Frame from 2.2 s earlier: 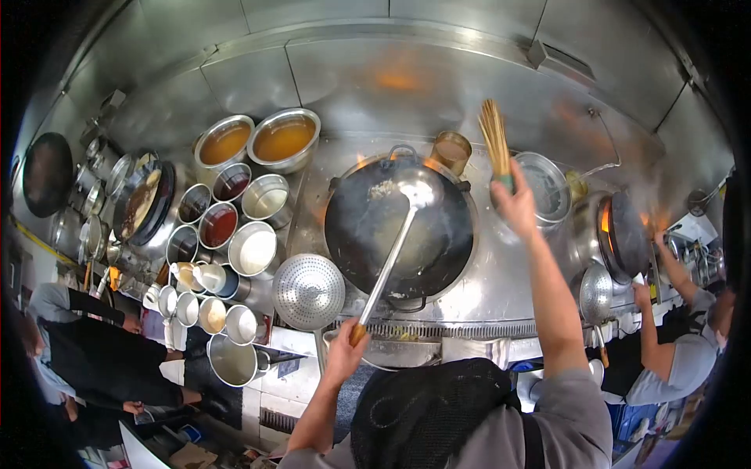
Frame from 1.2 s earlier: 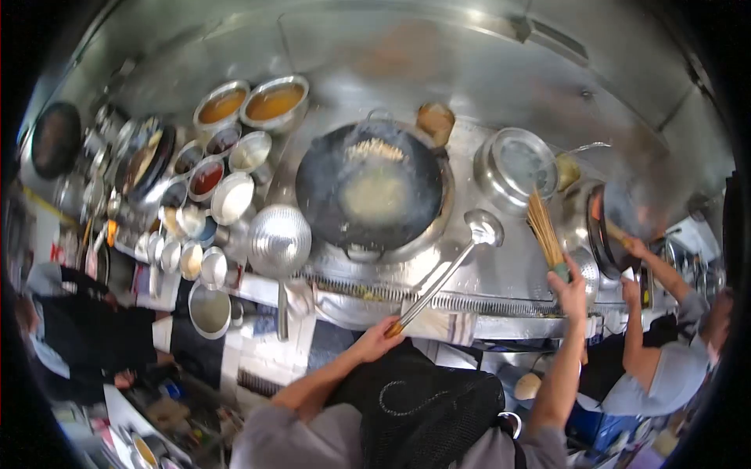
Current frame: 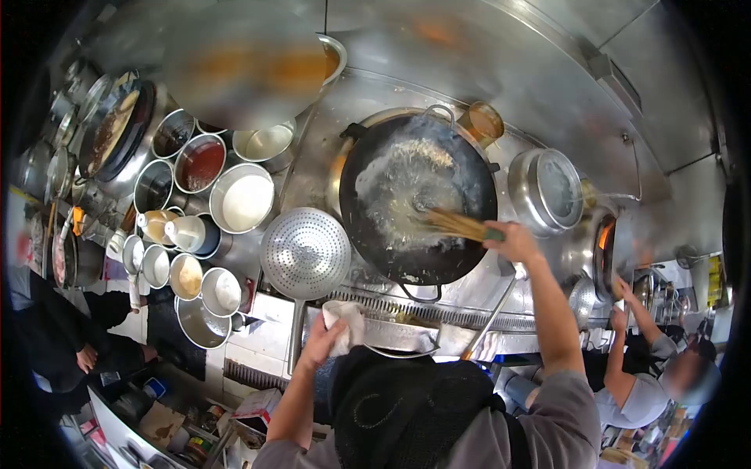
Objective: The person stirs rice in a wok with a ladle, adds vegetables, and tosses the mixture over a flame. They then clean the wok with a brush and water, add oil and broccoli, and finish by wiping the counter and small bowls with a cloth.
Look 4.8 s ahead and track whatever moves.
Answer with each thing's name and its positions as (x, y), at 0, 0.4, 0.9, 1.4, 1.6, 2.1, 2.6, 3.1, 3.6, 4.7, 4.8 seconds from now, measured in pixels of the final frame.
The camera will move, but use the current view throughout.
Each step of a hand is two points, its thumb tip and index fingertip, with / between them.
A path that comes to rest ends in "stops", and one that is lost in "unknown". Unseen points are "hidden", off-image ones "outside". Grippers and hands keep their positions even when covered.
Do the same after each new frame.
bamboo wok brush: (464, 227) (415, 206) (427, 181) (394, 167) (394, 166) (418, 161) (480, 192) (453, 179) (444, 265) (479, 203) (451, 177)
small white cloth: (345, 324) (420, 300) (409, 299) (397, 288) (397, 288) (407, 299) stops
left hand: (346, 318)/(345, 303) (427, 286)/(416, 274) (414, 287)/(412, 273) (413, 287)/(399, 274) (408, 287)/(396, 274) (412, 286)/(401, 272) (409, 293)/(410, 284) stops
right hand: (485, 239)/(485, 216) (424, 230)/(433, 207) (428, 205)/(437, 190) (384, 162)/(380, 169) (390, 158)/(383, 163) (413, 156)/(408, 161) (492, 212)/(493, 194) (465, 201)/(471, 181) (467, 272)/(462, 252) (491, 221)/(493, 199) (464, 198)/(468, 180)

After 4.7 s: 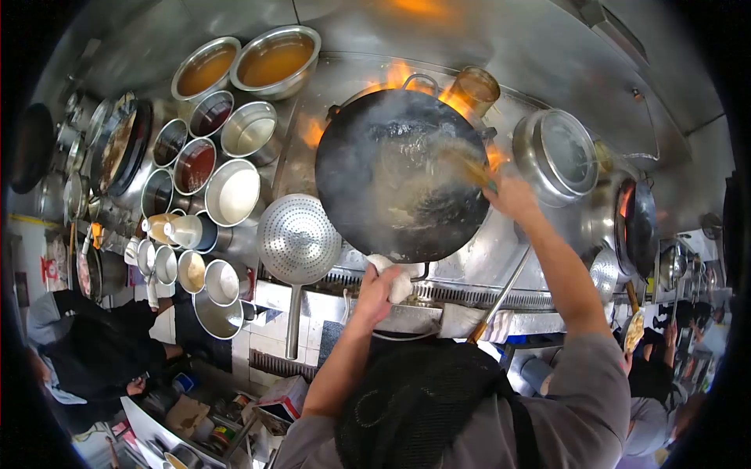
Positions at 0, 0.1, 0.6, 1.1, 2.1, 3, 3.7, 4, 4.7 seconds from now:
bamboo wok brush: (472, 171) (437, 146) (414, 255) (420, 219) (438, 179) (396, 226) (456, 220) (445, 233) (439, 146)
right hand: (486, 189)/(487, 166) (453, 167)/(457, 148) (447, 276)/(438, 245) (444, 241)/(442, 215) (447, 193)/(448, 170) (420, 246)/(419, 220) (458, 224)/(455, 208) (465, 244)/(464, 223) (451, 167)/(455, 147)

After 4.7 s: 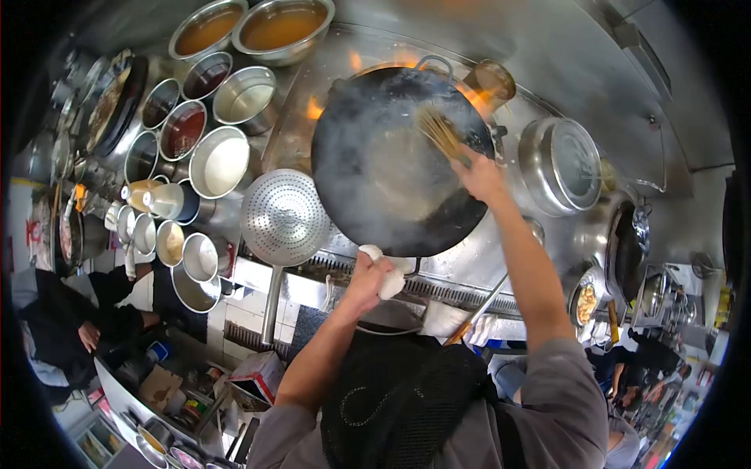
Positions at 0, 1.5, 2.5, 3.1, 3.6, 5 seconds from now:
black wok: (402, 162) (408, 162) (408, 163) (419, 175) (435, 199) (454, 180)
bamboo wok brush: (446, 137) (426, 174) (464, 230) (474, 314) (516, 302) (583, 234)
small white cloth: (386, 274) (386, 272) (386, 267) (377, 269) (401, 297) (391, 272)
left hand: (389, 263)/(387, 247) (390, 259)/(390, 250) (391, 254)/(385, 241) (389, 254)/(387, 241) (410, 285)/(402, 269) (402, 262)/(389, 238)
right hand: (456, 161)/(463, 140) (437, 199)/(439, 176) (479, 245)/(481, 227) (462, 336)/(489, 322) (502, 336)/(515, 307) (561, 260)/(587, 249)

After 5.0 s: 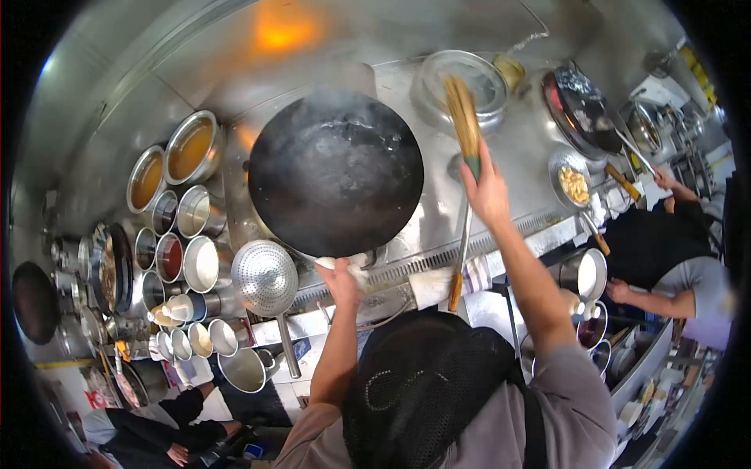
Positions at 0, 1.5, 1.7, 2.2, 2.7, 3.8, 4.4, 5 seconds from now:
black wok: (336, 175) (327, 178) (327, 178) (320, 187) (323, 184) (320, 186) stops
long steel ladle with wooden grip: (466, 232) (503, 120) (489, 114) (471, 145) (495, 111) (428, 151) hidden hidden
bamboo wok brush: (466, 129) (439, 262) stops
small white cloth: (345, 270) (308, 322) stops
left hand: (344, 257)/(329, 246) (333, 294)/(313, 285) (371, 253)/(360, 244) (372, 246)/(363, 250) (372, 248)/(364, 254) (376, 247)/(362, 248) (349, 287)/(334, 285) outside
right hand: (466, 165)/(484, 137) (500, 131)/(506, 125) (486, 118)/(485, 122) (488, 153)/(477, 149) (497, 133)/(497, 112) (453, 183)/(446, 162) (450, 154)/(450, 132) (383, 275)/(372, 254)

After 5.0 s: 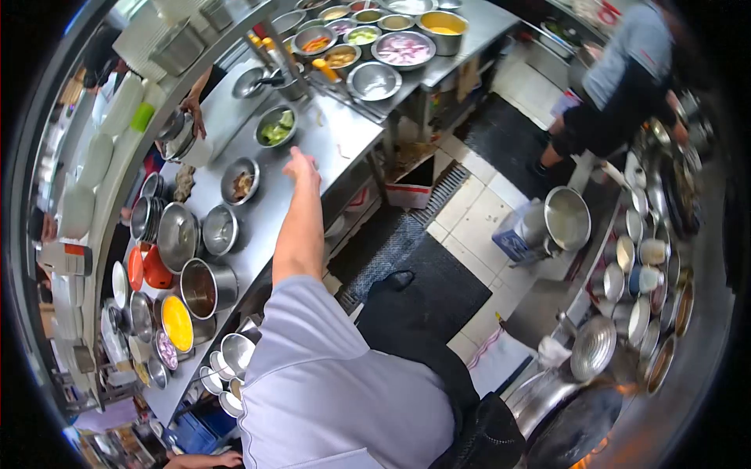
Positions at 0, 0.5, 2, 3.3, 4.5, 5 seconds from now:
small steel bowl: (277, 127) (323, 121) (559, 215) hidden hidden (279, 117)
broccoli florets: (277, 129) (324, 123) (571, 421) stops
left hand: (294, 143)/(295, 155) (312, 138)/(308, 127) (545, 227)/(544, 219) (395, 221)/(391, 217) (435, 253)/(432, 250) (399, 201)/(396, 192)
right hand: (519, 428)/(532, 434) (489, 426)/(500, 433) outside outside outside (488, 459)/(491, 465)

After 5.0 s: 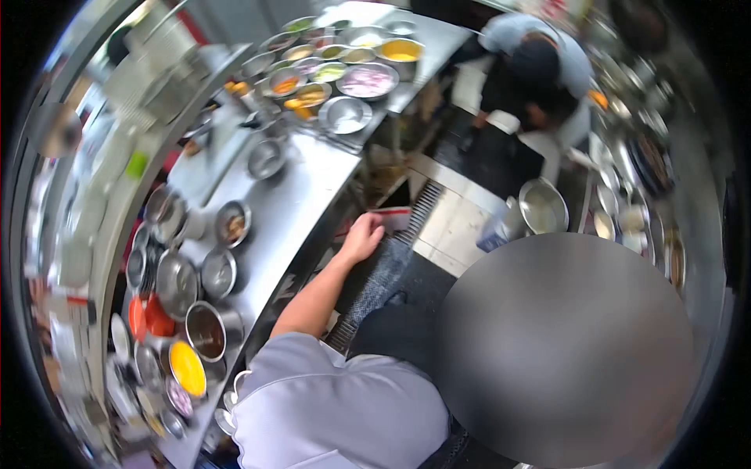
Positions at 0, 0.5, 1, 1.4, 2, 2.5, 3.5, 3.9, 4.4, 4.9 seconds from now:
steel canister of white powder: (174, 91) (166, 110) (288, 197) (399, 236) (491, 274) (518, 299) (555, 353) (554, 368) (363, 178) (147, 111)
small metal spoon: hidden hidden (274, 215) (404, 248) (500, 293) (536, 316) (573, 463) (572, 395) hidden hidden
left hand: (381, 225)/(377, 217) (159, 108)/(137, 109) (282, 235)/(262, 225) (376, 266)/(371, 255) (463, 292)/(466, 287) (493, 311)/(497, 304) (536, 368)/(543, 365) (534, 380)/(543, 373) (370, 217)/(355, 210) (148, 113)/(123, 120)
right hand: (512, 450)/(517, 456) (583, 311)/(595, 299) (395, 271)/(394, 236) (421, 264)/(434, 250) (522, 295)/(520, 300) (546, 341)/(542, 340) outside (572, 410)/(572, 411) (543, 336)/(545, 330) (476, 264)/(480, 261)

